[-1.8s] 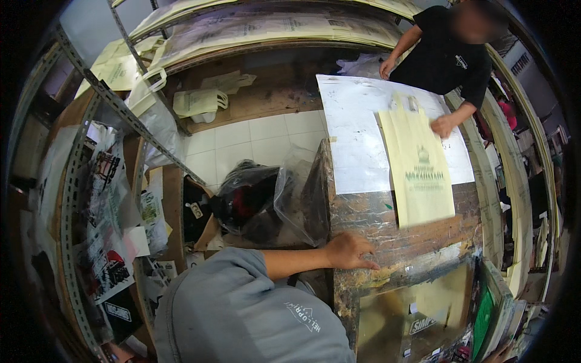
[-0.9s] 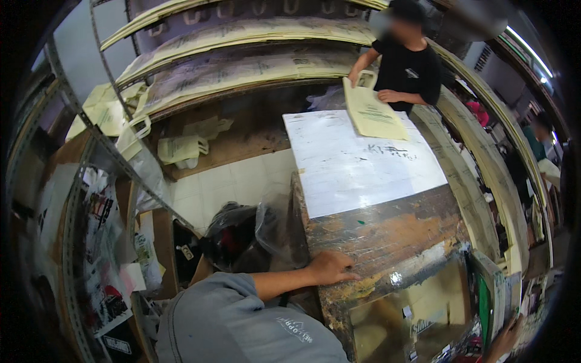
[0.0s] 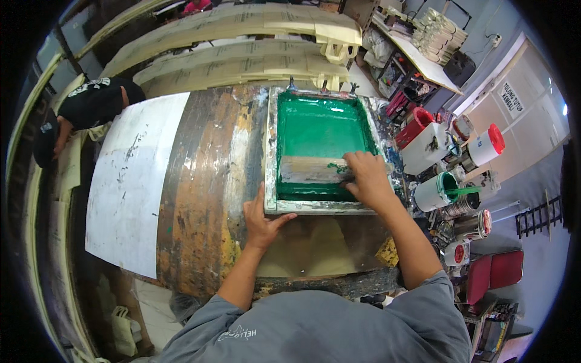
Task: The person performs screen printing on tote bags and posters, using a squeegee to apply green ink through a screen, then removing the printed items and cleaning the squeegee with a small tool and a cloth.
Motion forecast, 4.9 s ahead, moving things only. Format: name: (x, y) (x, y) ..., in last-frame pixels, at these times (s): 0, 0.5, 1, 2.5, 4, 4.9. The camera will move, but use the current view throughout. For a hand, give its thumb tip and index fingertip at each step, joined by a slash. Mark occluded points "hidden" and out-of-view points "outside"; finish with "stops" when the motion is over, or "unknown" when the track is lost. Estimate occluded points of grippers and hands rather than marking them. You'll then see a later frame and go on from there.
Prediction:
wooden squeegee: (322, 171) (327, 153) (324, 184) (323, 180) (319, 94) (332, 174)
right hand: (350, 186)/(347, 159) (357, 171)/(358, 142) (355, 194)/(348, 172) (351, 193)/(349, 170) (341, 110)/(338, 89) (357, 188)/(358, 160)

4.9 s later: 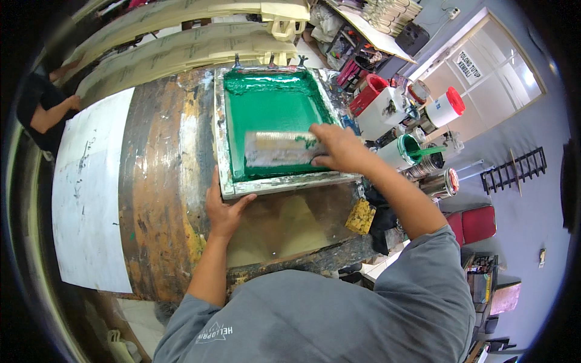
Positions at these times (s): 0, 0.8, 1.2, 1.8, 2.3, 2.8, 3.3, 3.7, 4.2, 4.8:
wooden squeegee: (289, 151) (272, 99) (264, 76) (266, 80) (279, 159) (278, 148) (261, 84) (264, 71) (268, 78) (284, 131)
left hand: (254, 196)/(218, 168) (254, 208)/(216, 176) (256, 209)/(215, 175) (257, 203)/(216, 170) (256, 199)/(218, 168) (254, 204)/(217, 172) (256, 209)/(216, 175) (256, 206)/(216, 172) (257, 204)/(216, 171) (251, 194)/(214, 167)
right hand: (317, 162)/(314, 134) (297, 107)/(290, 91) (289, 83)/(281, 64) (296, 89)/(290, 69) (311, 166)/(307, 141) (306, 156)/(301, 137) (288, 91)/(281, 72) (288, 80)/(286, 60) (293, 87)/(291, 69) (321, 144)/(315, 119)

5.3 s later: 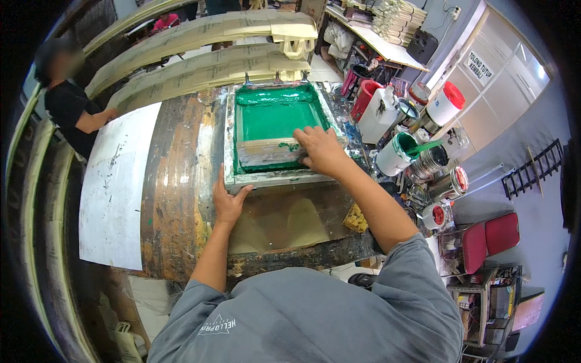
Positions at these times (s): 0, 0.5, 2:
wooden screen printing frame with green ink: (281, 132) (283, 128) (281, 118)
wooden squeegee: (277, 152) (277, 139) (276, 119)
left hand: (251, 187)/(222, 165) (247, 173)/(218, 152) (242, 152)/(214, 134)
right hand: (307, 161)/(298, 138) (307, 148)/(294, 119) (308, 124)/(296, 96)

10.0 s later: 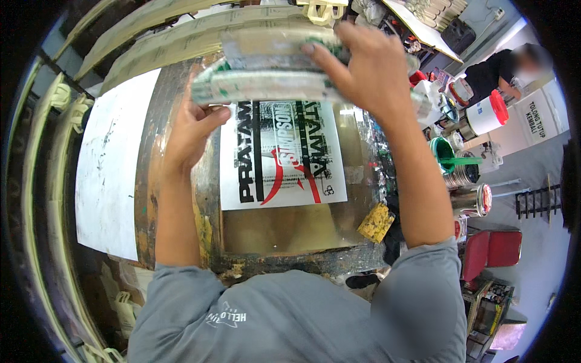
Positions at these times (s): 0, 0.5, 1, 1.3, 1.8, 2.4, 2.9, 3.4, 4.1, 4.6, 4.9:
wooden screen printing frame with green ink: (304, 77) (296, 114) (296, 111) (296, 112) (299, 113) (299, 113) (299, 113) (299, 113) (299, 113) (302, 97) (307, 79)
wooden squeegee: (295, 50) (292, 122) (295, 143) (296, 145) (290, 147) (295, 136) (295, 81) (291, 57) (312, 36) (329, 15) (336, 5)
left hand: (235, 109)/(218, 87) (263, 183)/(229, 146) (264, 187)/(230, 149) (263, 187)/(229, 152) (273, 160)/(263, 129) (270, 142)/(261, 130) (272, 87)/(263, 75) (269, 66)/(259, 39) (247, 193)/(232, 164) (237, 154)/(217, 129) (226, 106)/(217, 89)
right hand: (308, 54)/(344, 43) (327, 136)/(328, 110) (325, 156)/(324, 135) (325, 158)/(324, 137) (318, 163)/(314, 136) (332, 146)/(328, 130) (326, 92)/(324, 73) (319, 71)/(318, 51) (335, 61)/(349, 48) (361, 51)/(385, 38) (374, 48)/(397, 28)

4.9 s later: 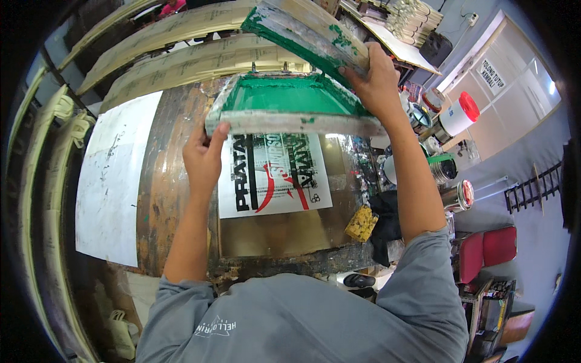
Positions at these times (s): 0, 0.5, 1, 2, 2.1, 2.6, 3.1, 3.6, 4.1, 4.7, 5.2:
wooden screen printing frame with green ink: (290, 102) (285, 104) (296, 108) (308, 143) stops
wooden squeegee: (310, 38) (305, 68) (291, 136) (290, 200) (291, 199) (281, 185) (289, 186) (283, 170) (237, 140) (330, 100) (440, 81)
small flat scraper: hidden hidden hidden hidden hidden hidden hidden hidden (400, 248) (442, 248) (505, 122)
left hand: (226, 124)/(217, 111) (223, 118)/(210, 104) (217, 139)/(211, 126) (243, 199)/(222, 175) (242, 199)/(222, 175) (228, 186)/(215, 165) (227, 185)/(215, 171) (217, 170)/(229, 158) (162, 167)/(173, 151) (269, 68)/(273, 64) (443, 39)/(436, 44)
right hand: (343, 70)/(360, 51) (347, 96)/(357, 73) (344, 146)/(337, 127) (338, 213)/(353, 187) (348, 212)/(365, 190) (346, 214)/(355, 204) (333, 191)/(335, 192) (398, 248)/(401, 242) (391, 254)/(393, 249) (443, 249)/(447, 248) (504, 126)/(506, 119)

